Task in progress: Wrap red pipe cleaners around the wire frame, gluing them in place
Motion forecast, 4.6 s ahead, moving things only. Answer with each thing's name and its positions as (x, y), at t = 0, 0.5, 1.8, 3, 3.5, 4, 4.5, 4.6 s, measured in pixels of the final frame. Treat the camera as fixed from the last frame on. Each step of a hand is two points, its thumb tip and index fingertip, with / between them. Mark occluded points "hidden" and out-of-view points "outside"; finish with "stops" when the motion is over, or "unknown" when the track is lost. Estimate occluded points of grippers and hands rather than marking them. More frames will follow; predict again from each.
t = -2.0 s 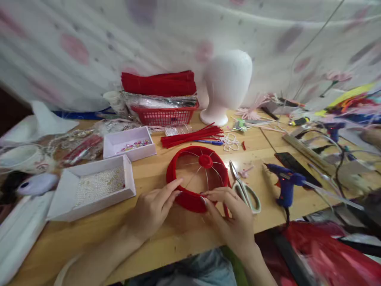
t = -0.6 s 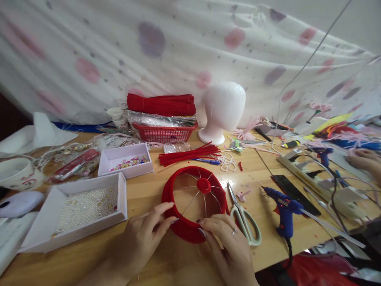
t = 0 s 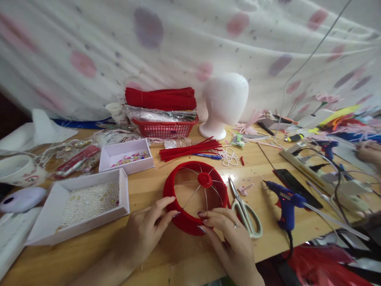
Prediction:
red-wrapped round wire frame: (196, 196) (195, 195) (196, 194) (198, 194) (197, 191) (198, 189) stops
left hand: (173, 213)/(174, 200) (175, 212)/(174, 200) (176, 215)/(182, 199) (176, 212)/(181, 201) (176, 211)/(179, 201) (173, 210)/(177, 197) (175, 202)/(175, 201) (175, 201)/(174, 201)
right hand: (206, 222)/(203, 227) (209, 221)/(201, 221) (209, 219)/(204, 222) (212, 223)/(200, 220) (206, 221)/(202, 220) (209, 219)/(204, 220) (214, 218)/(200, 219) (214, 218)/(199, 219)

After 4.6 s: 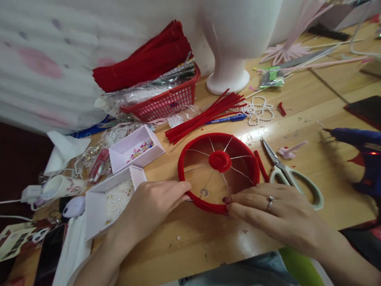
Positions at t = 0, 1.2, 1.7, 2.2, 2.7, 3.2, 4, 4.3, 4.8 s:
red-wrapped round wire frame: (218, 172) (219, 186) (216, 193) (213, 193) (211, 194) (212, 194) (213, 191) (214, 185) (215, 180)
blue hot glue gun: (369, 153) (379, 150) outside (313, 231) (311, 231) (319, 231) outside outside (379, 152)
left hand: (189, 194)/(191, 190) (214, 212)/(214, 201) (214, 217)/(214, 202) (214, 220)/(216, 202) (214, 218)/(215, 202) (214, 220)/(216, 203) (213, 219)/(215, 201) (213, 216)/(213, 201) (213, 213)/(215, 200)
right hand: (244, 211)/(224, 211) (342, 152)/(350, 157) (363, 267)/(338, 241) (290, 246)/(287, 245) (287, 244)/(287, 247) (295, 248)/(305, 251) outside/(380, 175) (352, 147)/(350, 156) (355, 229)/(358, 226)

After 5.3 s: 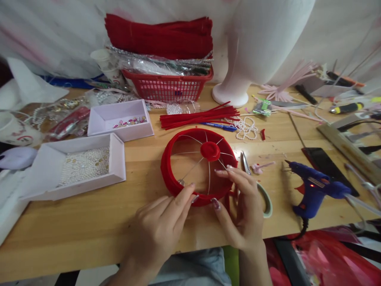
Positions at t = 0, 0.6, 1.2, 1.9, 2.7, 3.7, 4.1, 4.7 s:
red-wrapped round wire frame: (199, 165) (201, 166) (203, 168) (201, 165) (201, 165) (202, 173) (205, 179) (210, 187)
left hand: (188, 197)/(192, 184) (187, 195)/(189, 187) (184, 200)/(187, 193) (186, 194)/(188, 189) (186, 195)/(188, 188) (177, 203)/(185, 186) (179, 197)/(185, 183) (167, 156)/(163, 139)
right hand: (215, 199)/(225, 171) (208, 201)/(224, 176) (209, 195)/(214, 191) (208, 198)/(214, 190) (208, 197)/(213, 186) (209, 196)/(210, 194) (210, 198)/(207, 194) (209, 200)/(206, 196)

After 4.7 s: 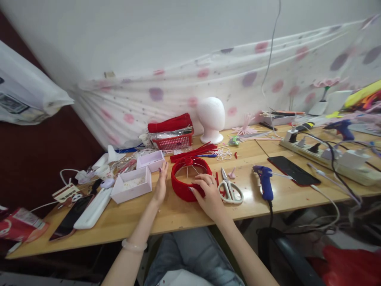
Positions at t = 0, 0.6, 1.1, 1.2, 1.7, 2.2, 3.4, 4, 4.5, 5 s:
left hand: (171, 167)/(169, 161) (171, 164)/(177, 161) (163, 161)/(176, 159) (161, 162)/(172, 159) (174, 179)/(168, 172) (177, 183)/(168, 174) (172, 177)/(165, 173) (177, 186)/(165, 172) (177, 185)/(166, 172) (176, 180)/(166, 172)
right hand: (193, 186)/(191, 184) (213, 155)/(200, 157) unknown

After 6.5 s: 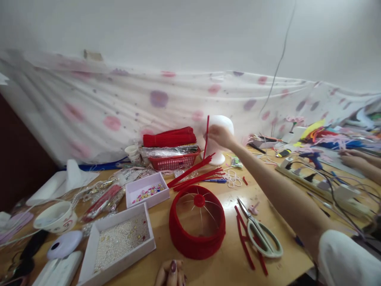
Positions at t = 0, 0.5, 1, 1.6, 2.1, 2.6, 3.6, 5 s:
single red pipe cleaner: (207, 135) (251, 203) outside (233, 281) (233, 265) (232, 264) (217, 245) (218, 249)
right hand: (202, 133)/(203, 130) (222, 204)/(213, 211) (249, 284)/outside (240, 283)/(237, 284) (246, 276)/(238, 271) (242, 273)/(235, 270) (214, 245)/(212, 246) (216, 250)/(214, 252)

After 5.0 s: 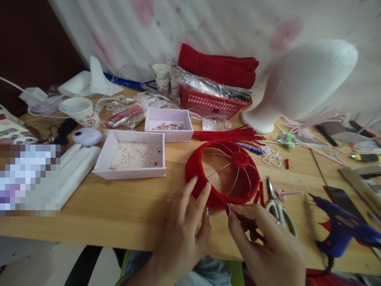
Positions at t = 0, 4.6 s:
left hand: (201, 210)/(210, 185) (226, 229)/(223, 224)

